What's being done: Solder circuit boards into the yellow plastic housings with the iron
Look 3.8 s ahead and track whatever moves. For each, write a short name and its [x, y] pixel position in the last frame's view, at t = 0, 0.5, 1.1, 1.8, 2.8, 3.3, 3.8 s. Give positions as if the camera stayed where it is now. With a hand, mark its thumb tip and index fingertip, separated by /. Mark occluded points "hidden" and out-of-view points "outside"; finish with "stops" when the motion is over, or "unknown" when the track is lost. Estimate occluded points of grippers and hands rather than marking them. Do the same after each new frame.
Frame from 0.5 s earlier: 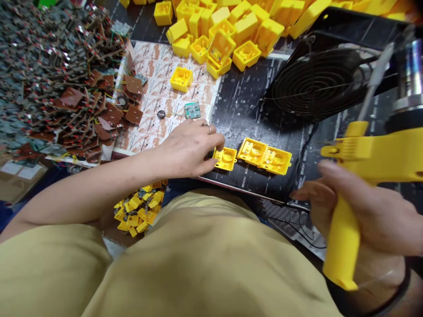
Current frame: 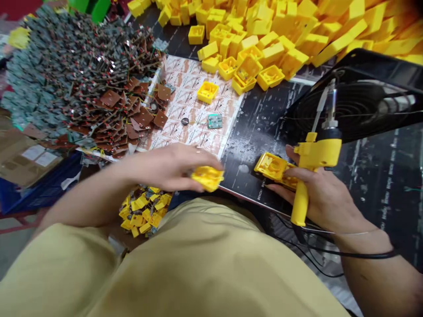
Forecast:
yellow soldering iron: [317, 155] [318, 141] [327, 132] [324, 141] [275, 146] [288, 171] [306, 205]
yellow plastic housing: [269, 166] [247, 166] stops
yellow plastic housing: [288, 175] [275, 174] [272, 177] hidden [267, 174] [276, 174] [276, 174]
green and brown circuit board: [215, 122] [220, 119] [263, 160] [260, 170] hidden hidden hidden
left hand: [207, 186]/[222, 173] [226, 123]/[222, 119] [229, 148]/[234, 132] [239, 147]/[234, 143] [231, 161]/[233, 161] [230, 160]/[229, 162] [231, 160]/[227, 160]
right hand: [272, 185]/[280, 174] [257, 180]/[269, 166] [268, 167]/[290, 161] [263, 173]/[289, 169] [246, 176]/[253, 160] unknown

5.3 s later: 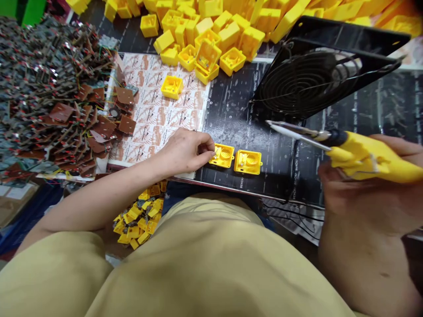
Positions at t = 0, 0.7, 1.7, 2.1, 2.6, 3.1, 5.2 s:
yellow soldering iron: [370, 158] [269, 177] [279, 176] [286, 180] [272, 183] hidden [287, 138]
yellow plastic housing: [172, 87] [172, 87] [172, 87] [172, 87] [172, 87] [172, 87] [224, 148]
left hand: [210, 154]/[208, 156] [205, 148]/[208, 151] [208, 149]/[210, 148] [208, 155]/[208, 159] [207, 153]/[207, 155] [209, 154]/[206, 156] [216, 151]/[229, 126]
right hand: outside/[364, 146] [273, 193]/[277, 198] [288, 196]/[287, 194] [294, 197]/[297, 180] [281, 202]/[290, 202] unknown

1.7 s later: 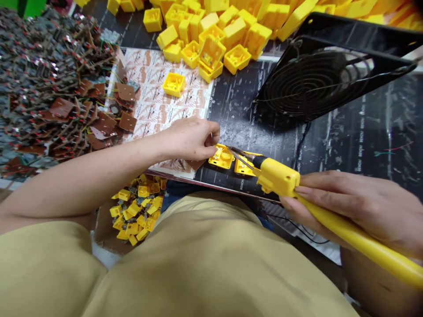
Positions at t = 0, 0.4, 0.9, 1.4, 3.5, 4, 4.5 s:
yellow soldering iron: [281, 179] [288, 184] [273, 186] hidden [291, 140] [278, 135] [261, 129]
yellow plastic housing: [247, 164] [247, 164] [247, 164] [247, 164] [250, 160] [242, 160] [236, 160]
yellow plastic housing: [174, 85] [174, 85] [174, 85] [174, 85] [225, 148] [226, 151] [226, 151]
left hand: [209, 149]/[211, 147] [208, 155]/[208, 158] [208, 153]/[208, 155] [210, 153]/[207, 156] [217, 151]/[231, 126] [129, 103]/[123, 94] [80, 44]/[89, 38]
right hand: [289, 200]/[288, 198] [296, 202]/[300, 185] [282, 206]/[291, 206] unknown

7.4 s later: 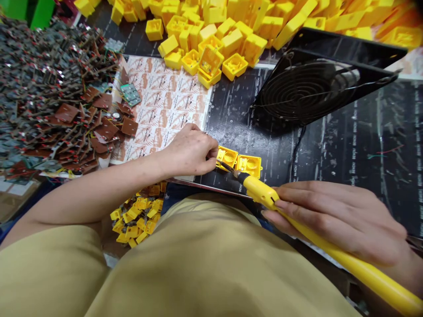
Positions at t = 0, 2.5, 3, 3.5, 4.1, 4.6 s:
yellow soldering iron: [263, 193] hidden [269, 191] [292, 186] [284, 184] [278, 182]
left hand: [210, 158]/[208, 161] [211, 157]/[211, 158] [215, 156]/[210, 159] [214, 156]/[211, 158] [208, 148]/[206, 148] [214, 150]/[212, 152]

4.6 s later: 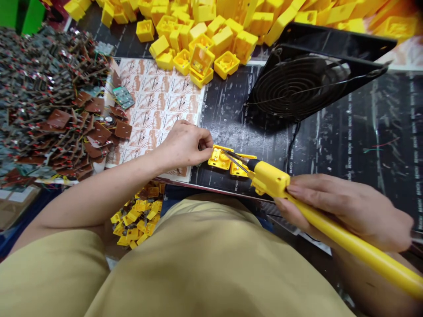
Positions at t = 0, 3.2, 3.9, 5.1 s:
yellow soldering iron: [272, 180] [261, 151] hidden hidden
yellow plastic housing: [243, 166] [238, 167] hidden [221, 163]
left hand: [209, 151]/[207, 152] [122, 40]/[128, 28] [179, 160]/[187, 155] [211, 152]/[208, 155]
right hand: [279, 194]/[282, 193] [239, 177]/[233, 165] unknown

